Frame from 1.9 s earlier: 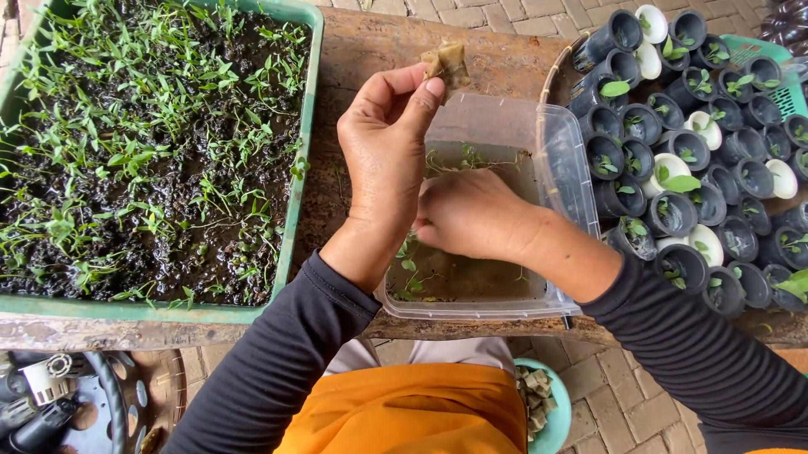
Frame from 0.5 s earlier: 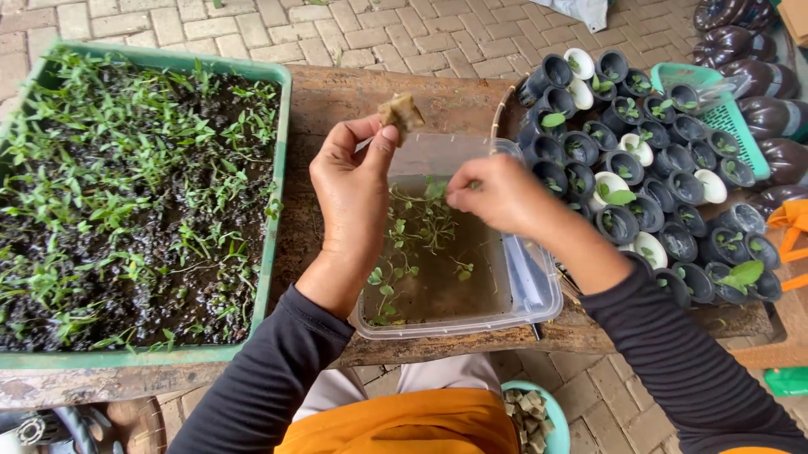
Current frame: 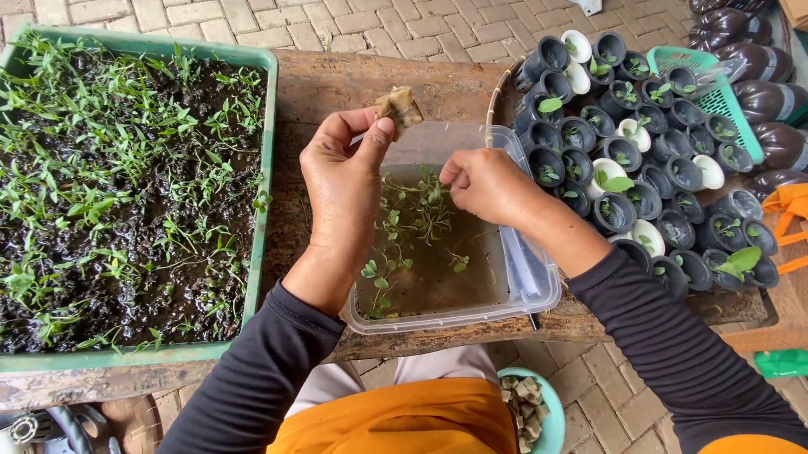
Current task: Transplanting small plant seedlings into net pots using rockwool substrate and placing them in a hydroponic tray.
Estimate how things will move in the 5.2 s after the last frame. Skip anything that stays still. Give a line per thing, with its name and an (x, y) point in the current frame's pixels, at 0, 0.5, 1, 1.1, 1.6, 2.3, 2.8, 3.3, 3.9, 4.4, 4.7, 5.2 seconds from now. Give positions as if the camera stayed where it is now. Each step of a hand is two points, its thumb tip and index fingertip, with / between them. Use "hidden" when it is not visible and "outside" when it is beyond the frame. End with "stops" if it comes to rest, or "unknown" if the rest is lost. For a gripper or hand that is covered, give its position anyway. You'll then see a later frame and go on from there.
single tan rockwool cube: (399, 108) (390, 112) (387, 112) (387, 111) (388, 111) (387, 115) (414, 133) (440, 134) (436, 131) (445, 124) (447, 126) (434, 147)
small green seedling: hidden hidden hidden hidden hidden (426, 190) (461, 158) (464, 106) (453, 111) (455, 100) (452, 106) (446, 133)
left hand: (387, 121)/(386, 118) (379, 124)/(376, 120) (378, 123)/(374, 119) (377, 123)/(373, 119) (377, 124)/(373, 120) (377, 128)/(373, 124) (404, 142)/(401, 140) (433, 146)/(426, 144) (427, 135)/(424, 137) (436, 141)/(424, 112) (437, 144)/(418, 129) (428, 161)/(407, 140)
right hand: (459, 194)/(451, 183) (455, 194)/(439, 183) (450, 198)/(436, 181) (451, 198)/(436, 182) (451, 199)/(437, 174) (439, 194)/(429, 178) (468, 171)/(464, 142) (463, 125)/(487, 74) (453, 132)/(470, 71) (461, 128)/(466, 89) (462, 133)/(476, 107) (458, 153)/(442, 118)

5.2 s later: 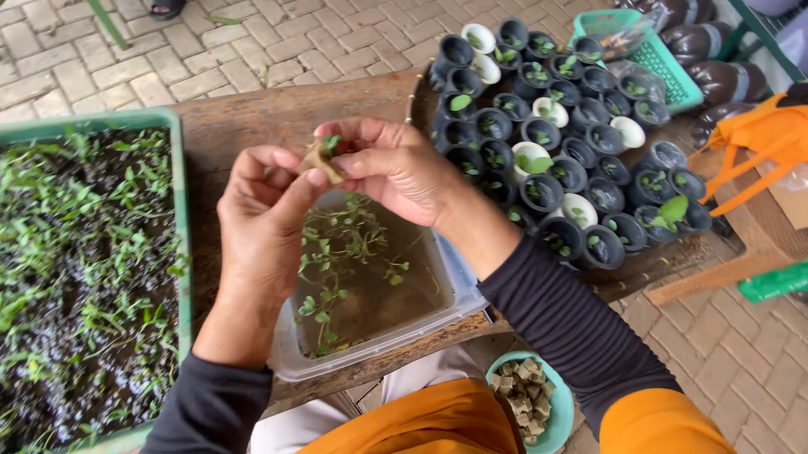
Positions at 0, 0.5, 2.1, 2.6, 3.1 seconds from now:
left hand: (319, 176)/(291, 160) (317, 184)/(288, 157) outside outside outside
right hand: (346, 162)/(322, 132) (338, 178)/(320, 129) unknown

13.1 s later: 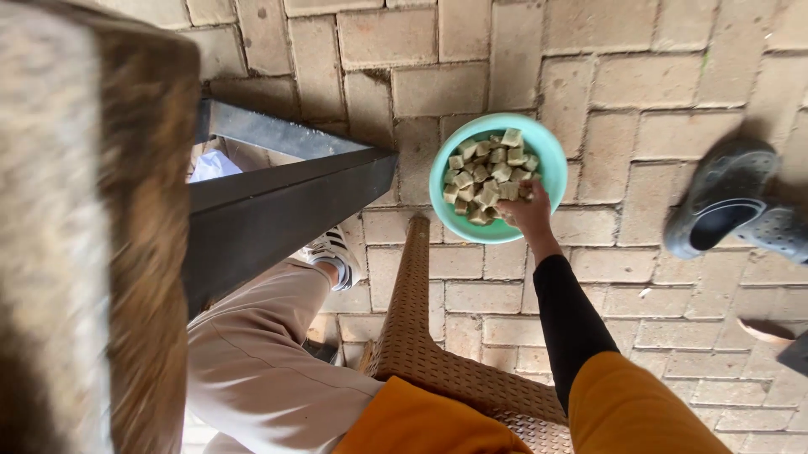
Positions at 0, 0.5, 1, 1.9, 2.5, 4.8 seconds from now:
bunch of rockwool cubes: (518, 193) (628, 180) hidden hidden hidden (539, 227)
right hand: (499, 206)/(517, 186) (615, 192)/(640, 160) unknown

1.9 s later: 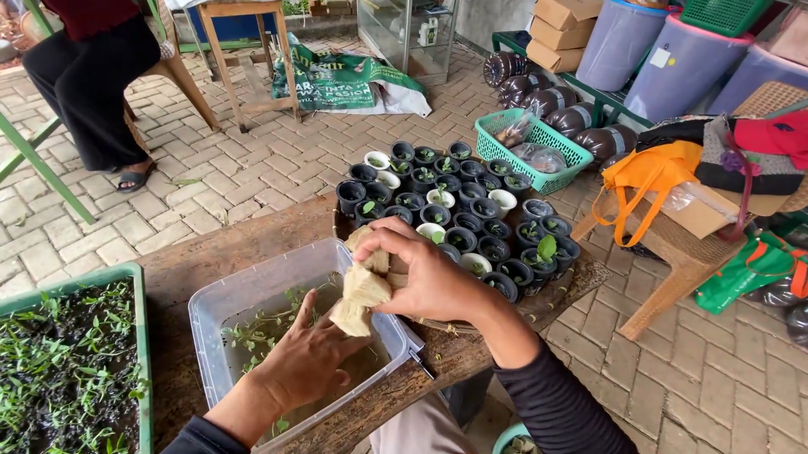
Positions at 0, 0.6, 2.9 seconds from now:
bunch of rockwool cubes: (362, 280) (359, 295) outside
left hand: (350, 383)/(374, 335) (320, 372)/(328, 342) unknown
right hand: (370, 312)/(363, 265) (363, 326)/(348, 280) outside

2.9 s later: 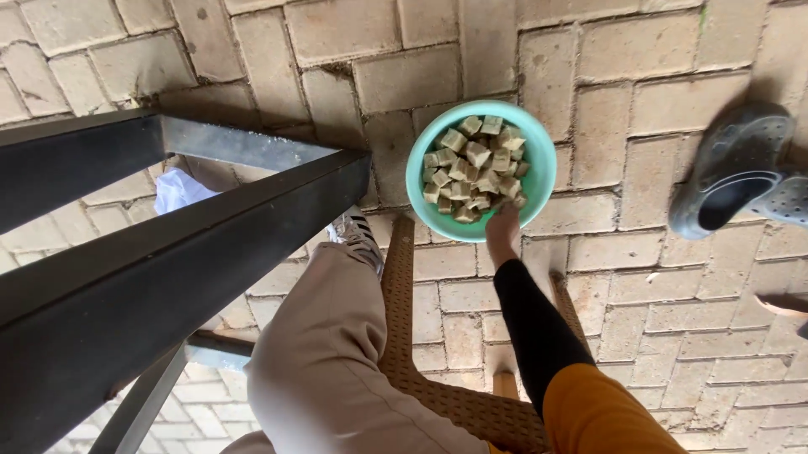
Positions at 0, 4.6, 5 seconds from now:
bunch of rockwool cubes: (508, 206) (680, 51) (613, 73)
right hand: (501, 204)/(506, 198) outside outside/(601, 29)

